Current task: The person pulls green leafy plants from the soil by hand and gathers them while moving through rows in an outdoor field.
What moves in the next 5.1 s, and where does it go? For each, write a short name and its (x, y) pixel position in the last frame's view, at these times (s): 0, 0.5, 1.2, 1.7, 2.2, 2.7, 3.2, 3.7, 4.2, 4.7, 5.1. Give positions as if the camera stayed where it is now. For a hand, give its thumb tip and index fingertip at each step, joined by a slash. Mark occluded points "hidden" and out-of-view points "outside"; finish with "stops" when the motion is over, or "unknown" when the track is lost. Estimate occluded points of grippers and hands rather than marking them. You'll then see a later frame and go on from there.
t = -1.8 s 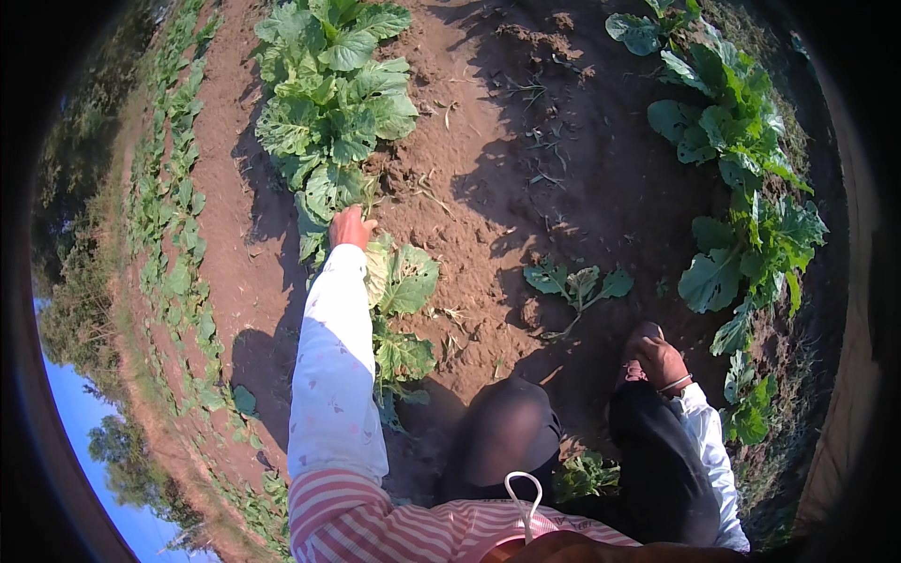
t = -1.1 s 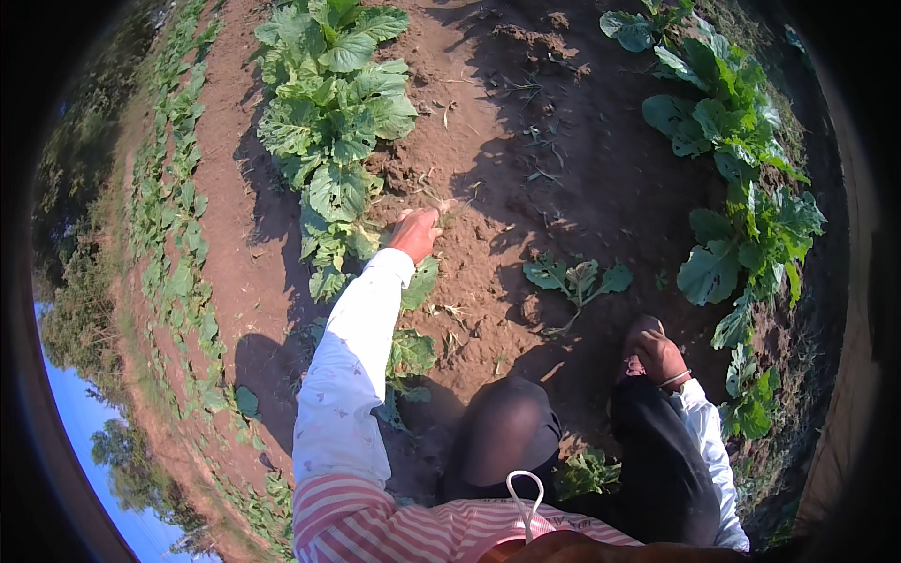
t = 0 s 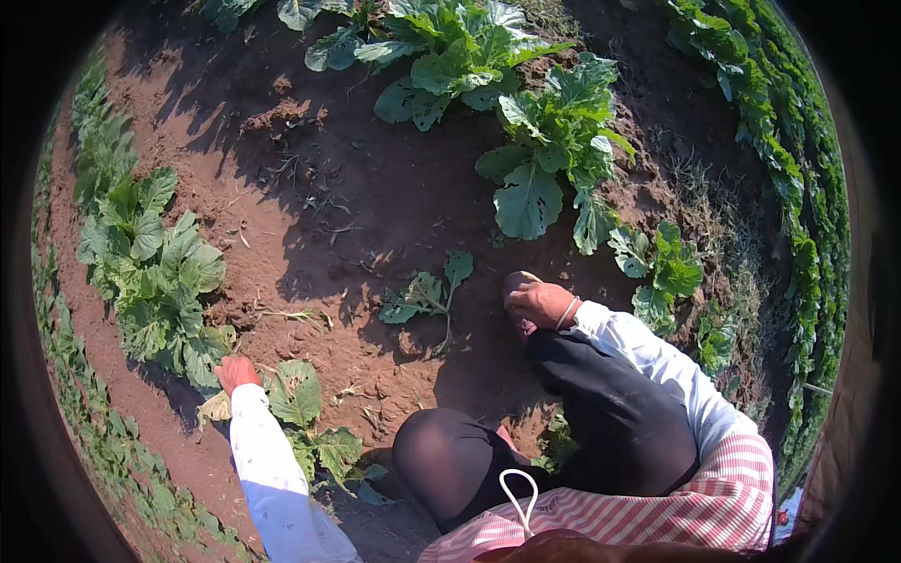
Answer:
bunch of pale leafy greens: (552, 141) (552, 141) (552, 141) (552, 141) (552, 141) (529, 122) (508, 119) (475, 150) (499, 167) (499, 167) (499, 149)
left hand: (251, 375)/(247, 370) (337, 380)/(302, 331) stops
right hand: (520, 315)/(512, 309) (594, 184)/(595, 175) (544, 188)/(556, 169) (524, 166)/(536, 144) (555, 147)/(564, 140) (555, 133)/(557, 127) (537, 148)/(535, 125) (497, 189)/(494, 174) (551, 194)/(563, 184) (554, 160)/(568, 154) (527, 169)/(546, 136)

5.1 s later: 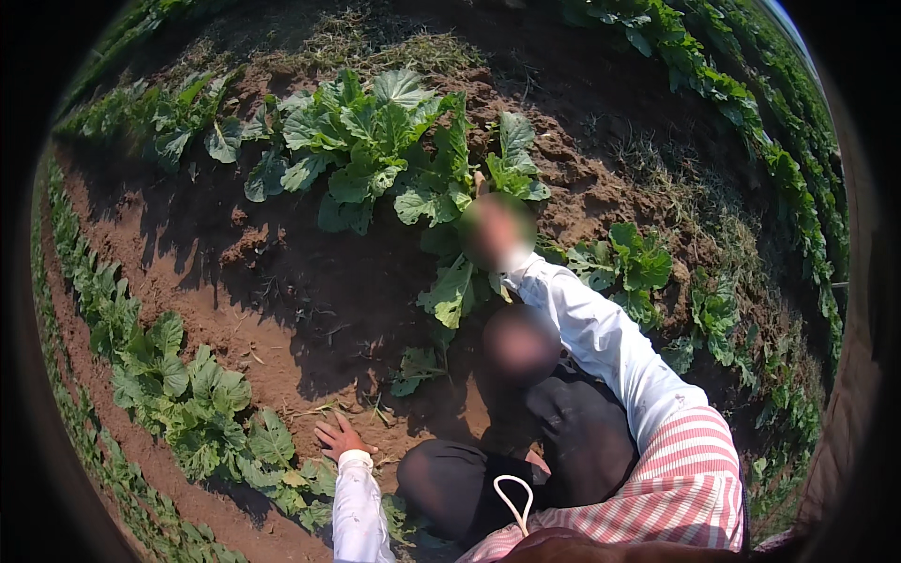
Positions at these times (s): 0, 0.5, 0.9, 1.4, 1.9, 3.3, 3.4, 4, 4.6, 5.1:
bunch of pale leafy greens: (443, 211) (395, 281) (385, 366) stops
small green seedling: hidden hidden hidden hidden (372, 188) (329, 216) (309, 259) (309, 259) (309, 259) hidden
broad-leaved green plant: (366, 137) (366, 137) (366, 137) (366, 137) (366, 137) (366, 137) (366, 137) (355, 114) (351, 104) (277, 280)
left hand: (377, 451)/(332, 413) (367, 444)/(335, 413) (353, 438)/(339, 430) (354, 442)/(340, 431) (361, 441)/(342, 424) (364, 435)/(342, 411) (364, 435)/(342, 410) (367, 437)/(347, 411) (370, 437)/(349, 410) (367, 433)/(345, 421)
right hand: (474, 220)/(480, 182) (427, 300)/(418, 274) (479, 166)/(479, 156) (475, 158)/(482, 156) (408, 217)/(404, 208) (368, 180)/(370, 163) (374, 165)/(377, 150) (361, 151)/(373, 145) (359, 135)/(369, 124) (319, 271)/(303, 261)

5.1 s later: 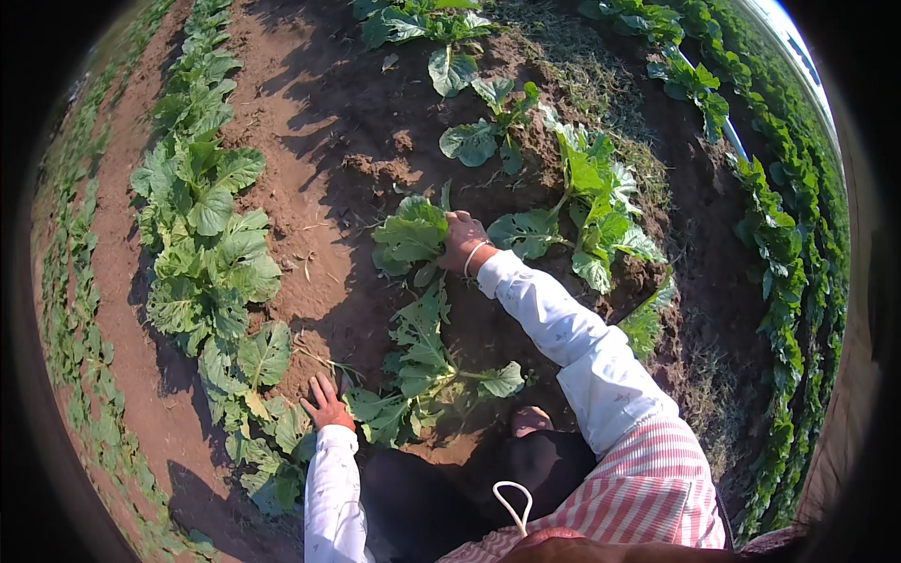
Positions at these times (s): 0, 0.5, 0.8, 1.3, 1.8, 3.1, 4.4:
bunch of pale leafy greens: (422, 369) (410, 383) (397, 392) (358, 360) (309, 521) hidden hidden
broad-leaved green plant: (414, 236) (401, 347) (400, 360) (372, 349) hidden hidden hidden
left hand: (340, 406)/(330, 381) (341, 406)/(341, 379) (339, 411)/(342, 375) (389, 396)/(374, 377) (309, 537)/(291, 528) (289, 356)/(280, 346) (244, 303)/(241, 292)
right hand: (438, 255)/(430, 234) (450, 384)/(428, 354) (433, 401)/(420, 390) (397, 401)/(388, 368) (526, 242)/(527, 234) (581, 203)/(590, 201) (318, 235)/(315, 231)

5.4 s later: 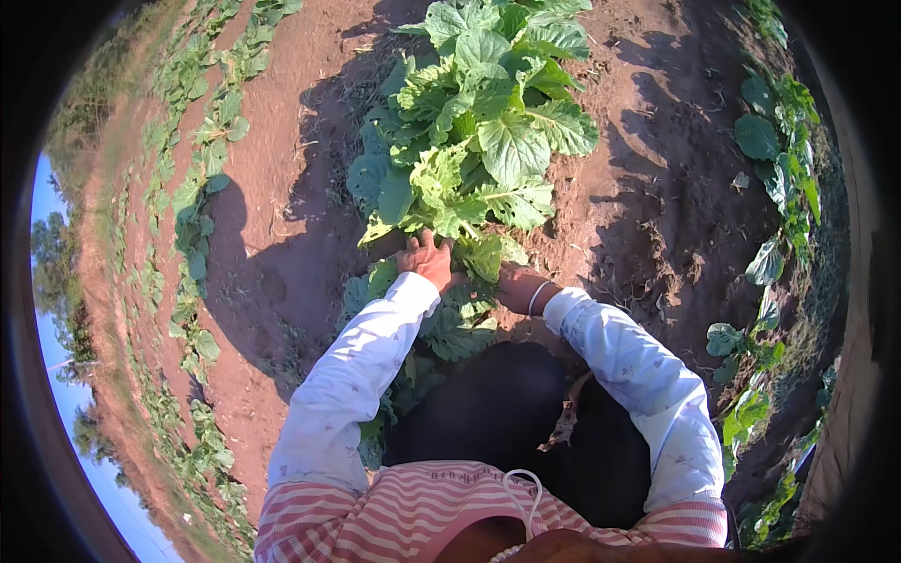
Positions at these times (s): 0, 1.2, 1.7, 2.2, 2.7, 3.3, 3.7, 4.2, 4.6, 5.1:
bundle of leafy greens with roots: (481, 267) (590, 291) (578, 308) (587, 289) (597, 276) (603, 287) (602, 281) (598, 286) (591, 284) (645, 292)
left hand: (447, 266)/(449, 229) (438, 220)/(429, 220) (423, 230)/(422, 234) (564, 250)/(568, 241) (460, 140)/(427, 123) (448, 146)/(427, 144) (462, 126)/(437, 122) (457, 122)/(451, 112) (447, 131)/(436, 131) (617, 262)/(633, 247)
right hand: (495, 292)/(492, 275) (631, 253)/(615, 245) (591, 271)/(582, 266) (585, 274)/(581, 260) (618, 271)/(614, 264) (622, 282)/(615, 279) (615, 267)/(607, 265) (615, 276)/(604, 276) (609, 273)/(600, 270) (636, 252)/(612, 243)

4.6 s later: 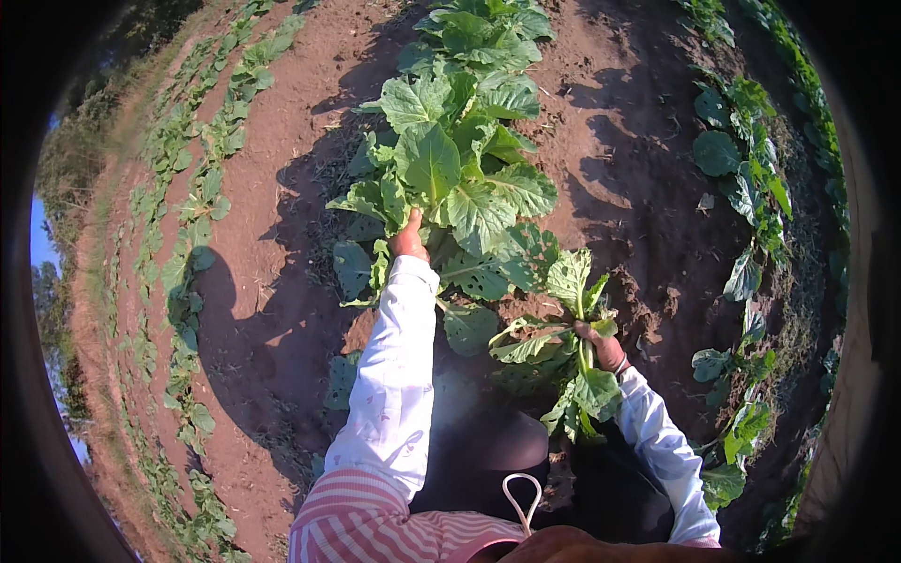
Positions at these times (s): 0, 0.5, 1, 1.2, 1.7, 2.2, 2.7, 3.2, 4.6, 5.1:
bundle of leafy greens with roots: (567, 338) (622, 337) (595, 320) (576, 342) (559, 336) (606, 248) (600, 66) stops
left hand: (414, 207)/(403, 207) (584, 318)/(598, 300) (423, 202)/(427, 186) (421, 198)/(422, 186) (494, 251)/(489, 248) (528, 263)/(533, 243) (440, 289)/(429, 273) (420, 259)/(415, 246) (409, 268)/(403, 254) (403, 254)/(388, 245)
right hand: (582, 326)/(574, 324) (606, 301)/(582, 296) (637, 313)/(627, 304) (615, 327)/(609, 313) (596, 310)/(593, 293) (637, 193)/(631, 180) (694, 268)/(684, 237) (693, 274)/(680, 241) (702, 281)/(694, 253) (701, 282)/(695, 253)

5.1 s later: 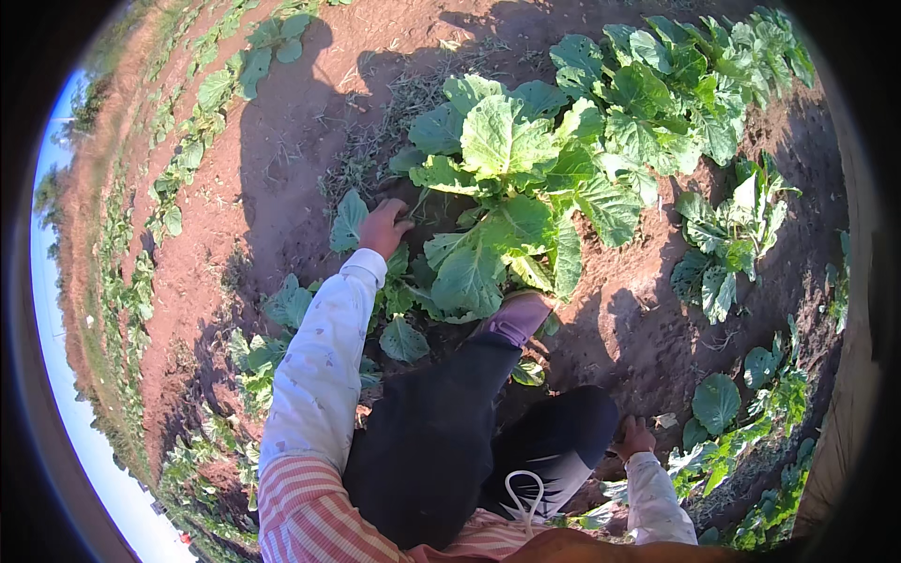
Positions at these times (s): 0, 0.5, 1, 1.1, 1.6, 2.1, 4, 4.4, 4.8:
long-leaved green plant: (500, 251) (500, 251) (500, 251) (500, 251) (511, 249) (509, 245) (691, 300) stops
leafy plant with pale stalks: hidden hidden hidden hidden hidden hidden (463, 224) (473, 265) (553, 313)
left hand: (411, 227)/(405, 209) (416, 223)/(414, 216) (436, 228)/(439, 204) (440, 227)/(446, 207) (485, 227)/(488, 213) (484, 230)/(484, 218) (494, 227)/(490, 214) (490, 229)/(490, 217) (558, 219)/(544, 207)

